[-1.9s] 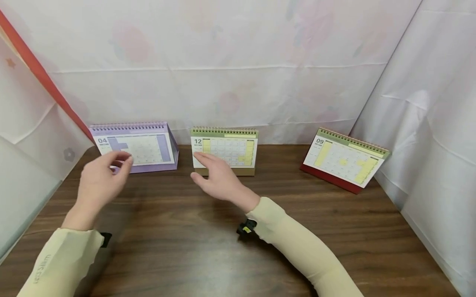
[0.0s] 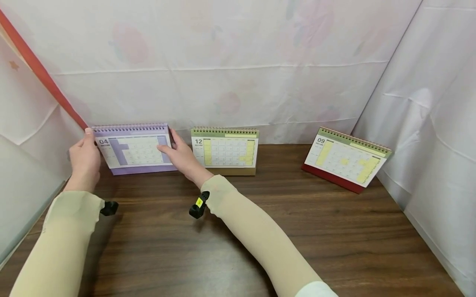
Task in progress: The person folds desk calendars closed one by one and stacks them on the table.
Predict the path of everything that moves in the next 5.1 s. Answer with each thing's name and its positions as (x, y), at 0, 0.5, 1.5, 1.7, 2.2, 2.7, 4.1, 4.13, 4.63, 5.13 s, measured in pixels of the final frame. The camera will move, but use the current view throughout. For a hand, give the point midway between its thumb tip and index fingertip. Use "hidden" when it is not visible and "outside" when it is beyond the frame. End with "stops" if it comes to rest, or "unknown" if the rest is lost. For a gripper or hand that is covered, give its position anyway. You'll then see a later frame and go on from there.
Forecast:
purple desk calendar: (135, 148) (134, 149) (134, 150) (134, 149) (134, 149) (133, 143) (131, 144) (132, 144) (132, 149) (123, 153)
left hand: (87, 131) (80, 130) (83, 126) (81, 125) (80, 124) (80, 122) (74, 127) (74, 127) (72, 132) unknown

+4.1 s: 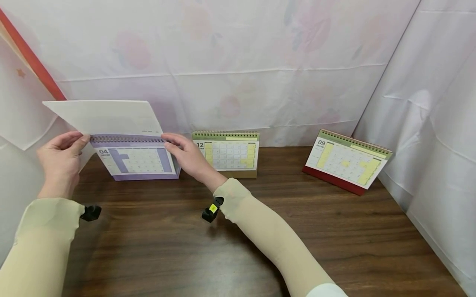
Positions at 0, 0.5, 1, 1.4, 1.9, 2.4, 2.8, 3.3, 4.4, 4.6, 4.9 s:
purple desk calendar: (134, 148) (134, 154) (126, 157) (131, 158) (135, 156) (137, 156) (137, 155) (133, 156) (153, 167) (170, 170) (200, 173)
right hand: (155, 139) (155, 139) (154, 143) (158, 150) (161, 152) (164, 151) (161, 151) (159, 151) (185, 151) (204, 154) (235, 160)

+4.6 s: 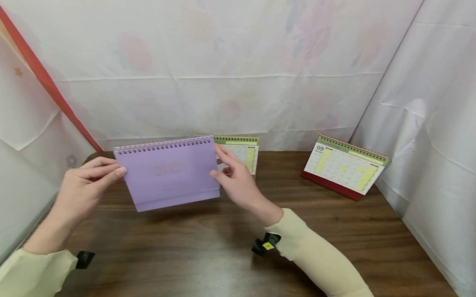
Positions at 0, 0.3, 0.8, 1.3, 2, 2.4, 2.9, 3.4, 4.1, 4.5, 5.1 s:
purple desk calendar: (170, 173) (200, 177) (233, 188) (237, 197) (237, 199) (237, 199) (237, 199) (238, 198) (240, 188) (239, 198) (238, 213)
left hand: (117, 170) (152, 174) (187, 182) (194, 193) (194, 198) (193, 203) (193, 210) (194, 208) (197, 192) (197, 191) (197, 205)
right hand: (205, 158) (236, 165) (267, 177) (269, 184) (270, 193) (268, 202) (267, 211) (267, 209) (271, 198) (269, 204) (265, 210)

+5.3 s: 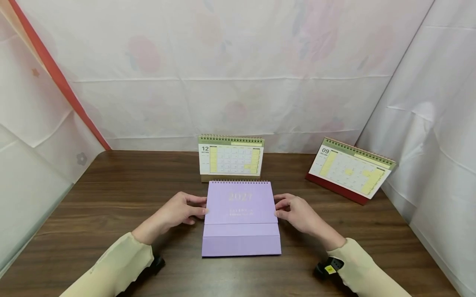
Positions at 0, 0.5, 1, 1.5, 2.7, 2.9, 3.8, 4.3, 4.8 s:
left hand: (202, 207) (201, 211) (200, 213) (207, 226) (211, 236) (209, 231) (201, 204) (206, 206) (202, 208)
right hand: (268, 213) (267, 216) (265, 214) (257, 228) (255, 239) (257, 234) unknown

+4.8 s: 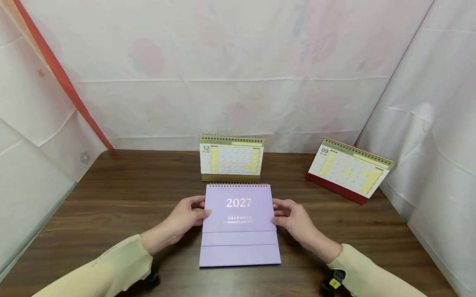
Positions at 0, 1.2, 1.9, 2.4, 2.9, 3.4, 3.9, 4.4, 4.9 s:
purple desk calendar: (239, 223) (173, 222) (140, 218) (134, 218) (133, 221) stops
left hand: (203, 206) (141, 200) (105, 192) unknown
right hand: (265, 211) (205, 208) (168, 208) (159, 211) (158, 213) (165, 203) (208, 164) (264, 137) (258, 144)

